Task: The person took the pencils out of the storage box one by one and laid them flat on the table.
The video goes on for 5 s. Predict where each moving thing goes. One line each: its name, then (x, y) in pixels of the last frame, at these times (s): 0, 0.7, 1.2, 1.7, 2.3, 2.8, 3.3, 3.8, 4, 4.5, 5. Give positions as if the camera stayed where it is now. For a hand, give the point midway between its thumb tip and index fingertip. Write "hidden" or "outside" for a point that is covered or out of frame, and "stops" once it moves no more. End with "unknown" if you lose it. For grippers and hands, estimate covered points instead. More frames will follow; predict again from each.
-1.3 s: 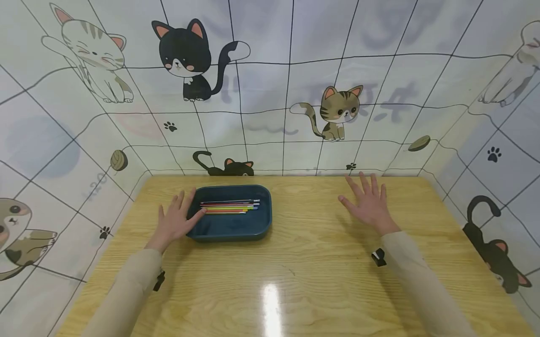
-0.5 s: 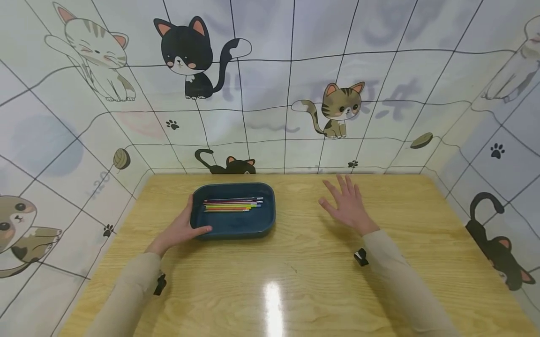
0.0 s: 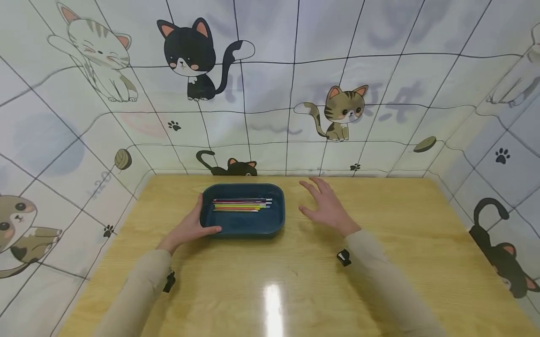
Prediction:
tan wooden pencil: hidden hidden hidden hidden (241, 209) (244, 212) (244, 213) (243, 202) (245, 199) (256, 194) (271, 193)
right hand: (303, 194) (263, 200) (256, 204) (251, 210) (252, 210) (251, 210) (249, 213) (252, 207) (255, 204) (269, 199) (284, 197)

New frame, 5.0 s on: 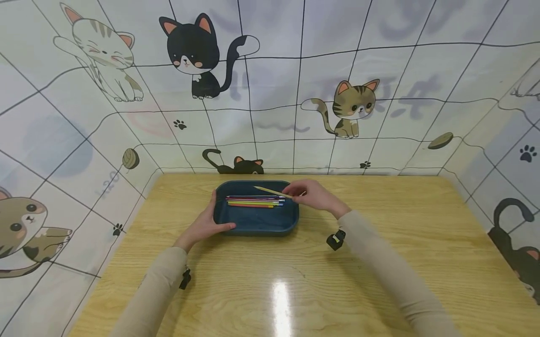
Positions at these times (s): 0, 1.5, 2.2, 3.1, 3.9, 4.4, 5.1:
tan wooden pencil: (278, 193) (326, 196) stops
right hand: (291, 196) (342, 196) (341, 199) (339, 196) (321, 192) (303, 190) (274, 195)

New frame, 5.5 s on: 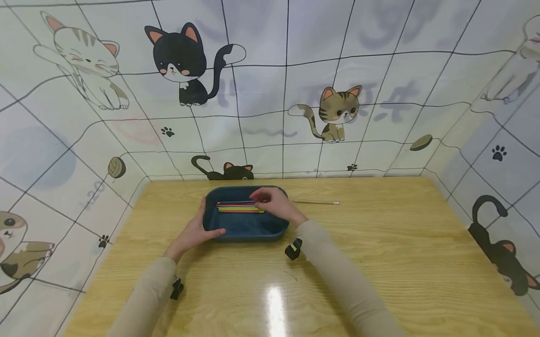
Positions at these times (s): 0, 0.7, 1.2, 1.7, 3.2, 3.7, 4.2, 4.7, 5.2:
orange pencil: (241, 212) (241, 212) (241, 212) (243, 217) (241, 212) (244, 206) (257, 202) (282, 199) (302, 203)
right hand: (257, 202) (249, 210) (248, 212) (249, 217) (250, 216) (256, 212) (272, 205) (294, 202) (313, 206)

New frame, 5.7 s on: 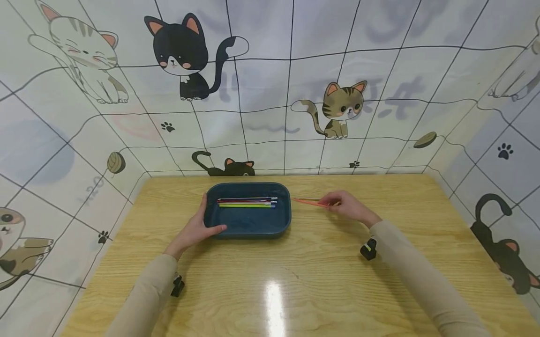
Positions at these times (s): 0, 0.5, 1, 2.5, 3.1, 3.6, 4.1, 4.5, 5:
right hand: (326, 206) (331, 206) (335, 205) (333, 204) (329, 205) (327, 205) (328, 202) (313, 200) (289, 199)

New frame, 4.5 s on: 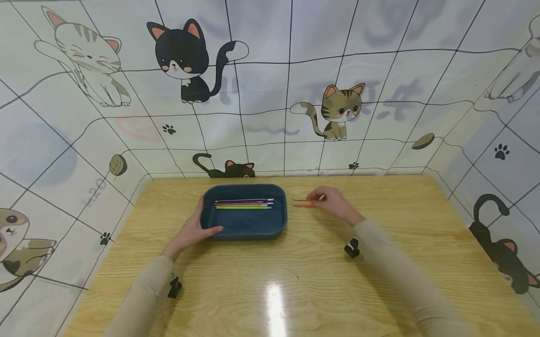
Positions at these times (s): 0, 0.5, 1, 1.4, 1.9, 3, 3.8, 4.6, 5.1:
right hand: (313, 201) (289, 200) (270, 200) (260, 202) (252, 202) (250, 208) (253, 211) (253, 209) (248, 210)

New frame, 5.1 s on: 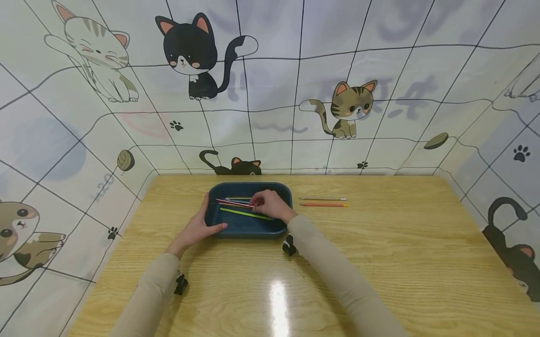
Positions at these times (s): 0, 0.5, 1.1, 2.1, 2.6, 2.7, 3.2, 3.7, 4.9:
pink-red striped pencil: (245, 205) (243, 199) (251, 196) (281, 199) (294, 205) (297, 206) (312, 204) (323, 205) (326, 209)
right hand: (254, 208) (253, 203) (263, 201) (296, 204) (309, 209) (312, 209) (327, 208) (337, 208) (339, 211)

